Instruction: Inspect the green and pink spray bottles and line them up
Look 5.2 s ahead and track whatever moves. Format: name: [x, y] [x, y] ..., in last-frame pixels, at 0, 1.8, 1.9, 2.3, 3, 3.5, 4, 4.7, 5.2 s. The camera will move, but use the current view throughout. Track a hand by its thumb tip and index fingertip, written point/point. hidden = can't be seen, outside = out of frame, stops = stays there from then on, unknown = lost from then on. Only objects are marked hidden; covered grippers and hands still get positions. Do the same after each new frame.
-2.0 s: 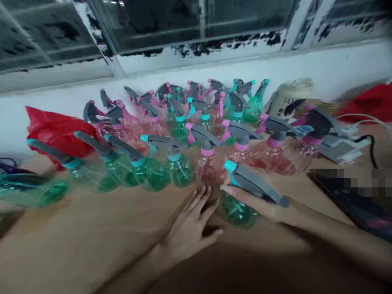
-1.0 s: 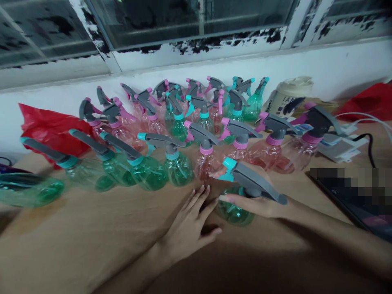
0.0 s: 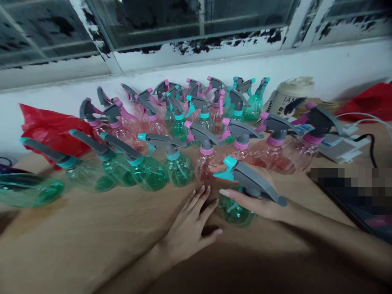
green spray bottle with grey and teal trigger: [239, 197] [242, 202] [243, 204] [238, 208] [75, 273] [19, 259] [42, 200] [52, 192] [47, 189]
green spray bottle with grey and teal trigger: [85, 170] [85, 170] [85, 170] [85, 170] [85, 170] [85, 170] [85, 170] [90, 180] [73, 222]
left hand: [219, 232]/[217, 202] [219, 231]/[215, 200] [216, 229]/[212, 202] [192, 246]/[193, 219] [116, 282]/[81, 245] [64, 256]/[40, 240] [60, 211]/[35, 200] [60, 204]/[38, 192] [63, 199]/[44, 191]
right hand: [224, 194]/[217, 174] [223, 209]/[220, 181] [228, 212]/[227, 192] [235, 213]/[234, 195] outside/[69, 263] [10, 286]/[36, 233] [64, 206]/[79, 174] [56, 190]/[72, 177] [34, 247]/[65, 211]

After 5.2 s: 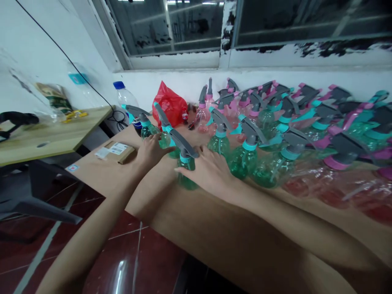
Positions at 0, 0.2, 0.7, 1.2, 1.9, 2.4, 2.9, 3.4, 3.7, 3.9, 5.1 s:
green spray bottle with grey and teal trigger: [187, 166] [193, 170] [205, 177] [209, 183] [259, 196] [301, 201] [331, 218] [341, 215] stops
left hand: [173, 147]/[165, 137] [172, 147]/[162, 136] [173, 161]/[163, 147] unknown
right hand: [178, 169]/[189, 155] [184, 173]/[191, 158] [196, 184]/[204, 166] [197, 193]/[206, 180] [260, 210]/[255, 186] [315, 213]/[303, 192] [365, 242]/[335, 197] [367, 203]/[340, 180] [367, 195]/[345, 183] [364, 196]/[344, 185] [361, 197]/[343, 188]

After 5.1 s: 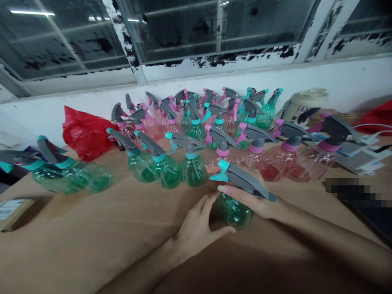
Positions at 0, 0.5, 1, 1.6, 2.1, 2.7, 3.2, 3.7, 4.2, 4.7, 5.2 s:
right hand: [221, 189]/[215, 184] [221, 187]/[217, 180] [220, 188]/[218, 182] [220, 193]/[213, 171] [220, 187]/[215, 173] [223, 182]/[225, 186] [224, 182]/[218, 176] [222, 184]/[217, 179] [220, 182]/[221, 183] [222, 184]/[216, 171] [223, 184]/[220, 178]

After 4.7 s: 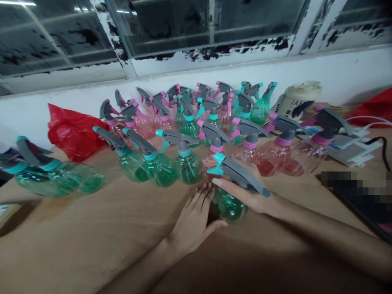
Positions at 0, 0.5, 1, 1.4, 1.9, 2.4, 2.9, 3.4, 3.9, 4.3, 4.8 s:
green spray bottle with grey and teal trigger: [233, 194] [233, 193] [234, 193] [232, 196] [228, 193] [173, 227] [101, 239] [106, 186] [108, 172] [103, 171] [103, 168]
green spray bottle with grey and teal trigger: [130, 160] [130, 160] [130, 160] [130, 160] [130, 160] [130, 160] [130, 160] [130, 160] [130, 160] [129, 167] [124, 171]
left hand: [229, 225]/[214, 189] [229, 224]/[216, 189] [229, 225]/[214, 189] [227, 224]/[214, 189] [226, 224]/[215, 186] [191, 259]/[170, 217] [119, 251]/[100, 226] [111, 199]/[92, 185] [109, 182]/[95, 175] [105, 182]/[87, 172] [112, 201]/[106, 192]
right hand: [215, 182]/[209, 169] [216, 182]/[213, 175] [216, 182]/[212, 174] [214, 186]/[214, 179] [212, 186]/[211, 174] [129, 261]/[134, 219] outside/[49, 222] [65, 157]/[80, 143] [109, 148]/[127, 143] [106, 151]/[122, 147] [100, 157]/[114, 156]

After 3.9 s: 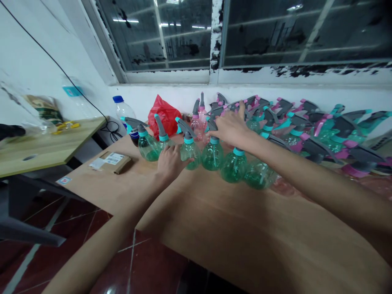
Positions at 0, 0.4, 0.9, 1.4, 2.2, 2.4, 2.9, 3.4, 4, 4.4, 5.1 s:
green spray bottle with grey and teal trigger: [213, 149] [212, 150] [212, 152] [219, 146] [240, 159] [259, 196] [320, 217] [338, 218] [344, 211] [340, 210] [340, 209]
left hand: [191, 157]/[182, 148] [190, 156]/[180, 144] [195, 172]/[190, 163] [225, 178]/[215, 177] [211, 194]/[209, 185] [226, 213]/[222, 182] [296, 239]/[281, 202] [328, 250]/[312, 206] [289, 233]/[285, 203] [288, 233]/[289, 203] [292, 234]/[290, 206]
right hand: [207, 131]/[217, 131] [206, 133]/[214, 133] [207, 135]/[212, 138] [218, 133]/[221, 132] [252, 135]/[267, 145] [263, 175]/[278, 183] [357, 234]/[340, 210] [362, 203]/[346, 186] [350, 194]/[349, 190] [346, 191]/[350, 195] [342, 188]/[333, 178]

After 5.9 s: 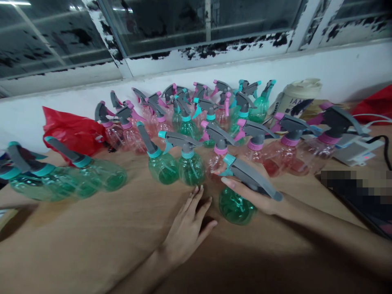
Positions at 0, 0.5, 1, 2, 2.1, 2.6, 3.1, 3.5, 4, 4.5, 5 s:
right hand: [225, 182]/[220, 175] [229, 182]/[229, 183] [227, 183]/[220, 171] [227, 181]/[231, 185] [227, 180]/[233, 186] [227, 190]/[219, 173] [227, 189]/[218, 171] [225, 183]/[223, 178] [225, 186]/[227, 183] [227, 191]/[220, 176] [227, 189]/[217, 176]

